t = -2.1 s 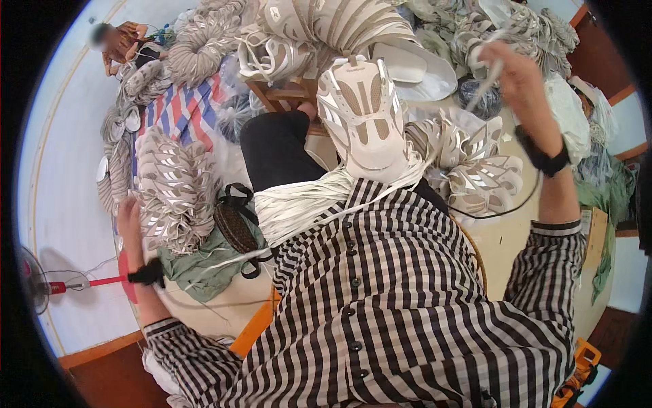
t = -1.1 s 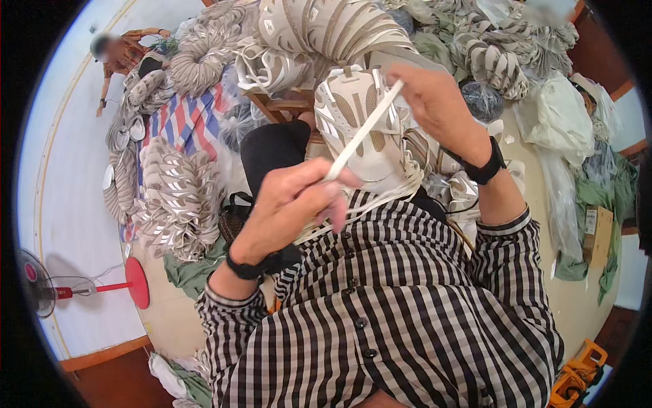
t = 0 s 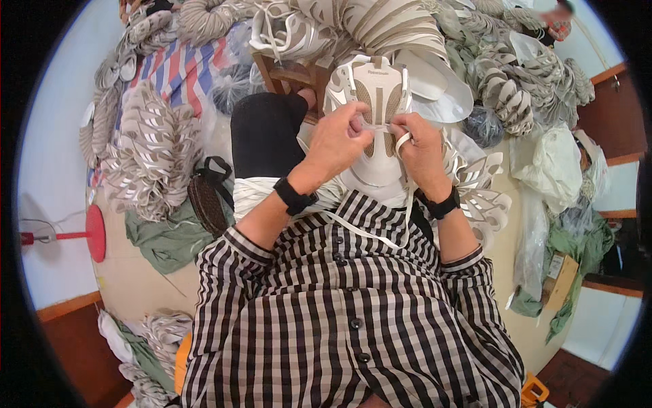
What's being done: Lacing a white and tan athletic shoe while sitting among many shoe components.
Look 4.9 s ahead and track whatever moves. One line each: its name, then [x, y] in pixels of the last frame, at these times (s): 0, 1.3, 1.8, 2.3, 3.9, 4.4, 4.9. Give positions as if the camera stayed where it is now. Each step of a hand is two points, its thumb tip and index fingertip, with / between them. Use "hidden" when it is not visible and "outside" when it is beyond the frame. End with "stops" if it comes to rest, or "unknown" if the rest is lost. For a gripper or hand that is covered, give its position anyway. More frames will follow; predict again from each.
white flat shoelace: [407, 209] [408, 195] [410, 198] [410, 198] [318, 130] [368, 121] [410, 130]
left hand: [366, 129]/[364, 111] [381, 143]/[369, 114] [381, 144]/[369, 114] [382, 143]/[370, 113] [113, 180]/[110, 168] [188, 164]/[185, 157] [299, 150]/[300, 139]
right hand: [397, 128]/[397, 122] [397, 128]/[399, 125] [393, 127]/[395, 122] [396, 127]/[401, 123] [413, 107]/[403, 133] [497, 118]/[482, 129] [590, 154]/[591, 147]

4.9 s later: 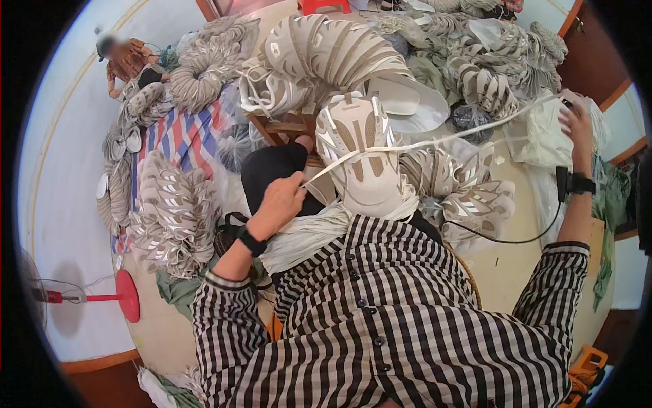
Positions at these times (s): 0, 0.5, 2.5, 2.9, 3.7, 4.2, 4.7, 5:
white flat shoelace: [392, 149] [361, 152] [350, 151] [357, 148] stops
left hand: [304, 191]/[303, 181] [237, 203]/[244, 192] [150, 284]/[150, 285] [130, 300]/[131, 307] [140, 326]/[140, 326] [134, 338]/[127, 336] [137, 318]/[130, 313] [157, 239]/[155, 225]
right hand: [567, 107]/[566, 99] [402, 161]/[397, 148] [524, 121]/[523, 110] [557, 170]/[556, 164] [579, 235]/[582, 232] [575, 251]/[578, 250] [561, 182]/[561, 174] [449, 128]/[449, 132]

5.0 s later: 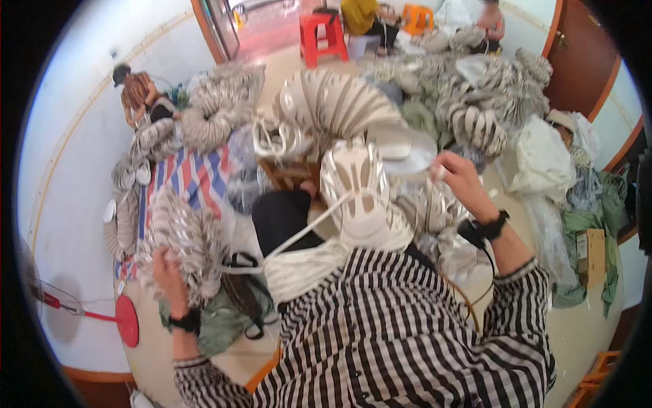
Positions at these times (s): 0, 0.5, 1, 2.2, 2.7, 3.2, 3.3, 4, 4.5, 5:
white flat shoelace: [354, 193] [355, 196] [357, 196] [359, 195] [365, 195] [340, 220] [341, 218] [344, 220] [348, 222] [348, 226]
white and tan shoe upper: [359, 194] [356, 197] [357, 196] [365, 196] [367, 196] [364, 197] [365, 196] [368, 204] stops
left hand: [169, 263]/[169, 250] [329, 191]/[330, 190] [335, 198]/[336, 196] [342, 199]/[343, 195] [346, 197]/[351, 189] [346, 194]/[349, 186] [348, 194]/[351, 187] [354, 210]/[352, 203] [357, 209]/[355, 203] [361, 205]/[359, 203]
right hand: [434, 169]/[435, 173] [386, 193]/[385, 191] [386, 195]/[383, 190] [378, 189]/[383, 189] [386, 191]/[382, 186] [373, 190]/[368, 185] [374, 189]/[371, 184] [392, 201]/[383, 195] [395, 207]/[386, 199] [391, 200]/[390, 195]

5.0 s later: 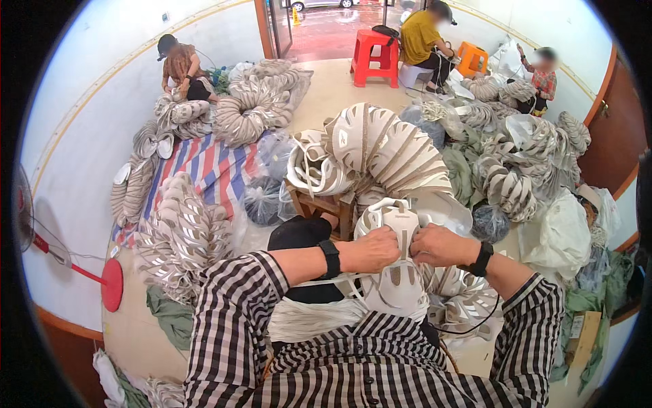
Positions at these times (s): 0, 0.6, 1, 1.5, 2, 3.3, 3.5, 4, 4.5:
white flat shoelace: [367, 277] [376, 276] [390, 266] [386, 262] [384, 257] [377, 254] [378, 252] [381, 254] [385, 253]
left hand: [385, 260]/[384, 257] [389, 256]/[389, 253] [383, 260]/[382, 253] [386, 255]/[383, 252] [378, 248]/[374, 243] [377, 222]/[370, 223] [381, 217]/[378, 225] [410, 172]/[406, 176] [393, 204]/[395, 194]
right hand: [418, 261]/[417, 255] [414, 250]/[416, 245] [411, 224]/[410, 234] [402, 238]/[396, 236] [393, 240]/[392, 240] stops

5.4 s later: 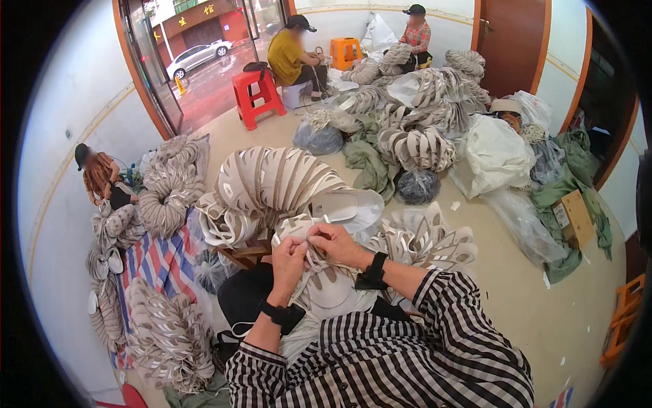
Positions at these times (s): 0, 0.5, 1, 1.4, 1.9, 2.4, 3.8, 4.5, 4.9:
white flat shoelace: [314, 263] [318, 263] [319, 266] [323, 265] [316, 261] [284, 245] [311, 267] [298, 242] [291, 241]
left hand: [305, 244]/[307, 245] [313, 247]/[316, 248] [315, 246]/[318, 249] [320, 249]/[321, 251] [336, 281]/[337, 284] [209, 157]/[213, 155] [350, 294]/[352, 281] [349, 297]/[352, 282] [271, 252]/[267, 240]
right hand: [310, 238]/[308, 240] [312, 240]/[311, 241] [315, 240]/[314, 239] [321, 233]/[320, 229] [323, 244]/[321, 242] [319, 236]/[319, 236] [300, 236]/[305, 248] [240, 111]/[242, 133] [240, 122]/[243, 146]

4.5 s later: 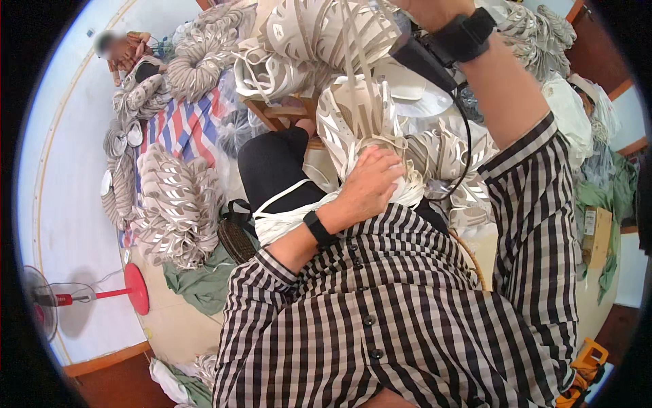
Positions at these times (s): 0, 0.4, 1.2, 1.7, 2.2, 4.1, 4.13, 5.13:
white flat shoelace: [363, 97] [356, 91] [353, 92] [356, 105] [359, 141] stops
left hand: [392, 186]/[402, 170] [319, 105]/[318, 90] [347, 20]/[360, 24] [345, 37]/[346, 32] [339, 171]/[334, 166] [332, 149]/[334, 145] [331, 148]/[332, 145] [339, 162]/[338, 153]
right hand: outside outside [383, 38]/[367, 52] [350, 81]/[348, 97] stops

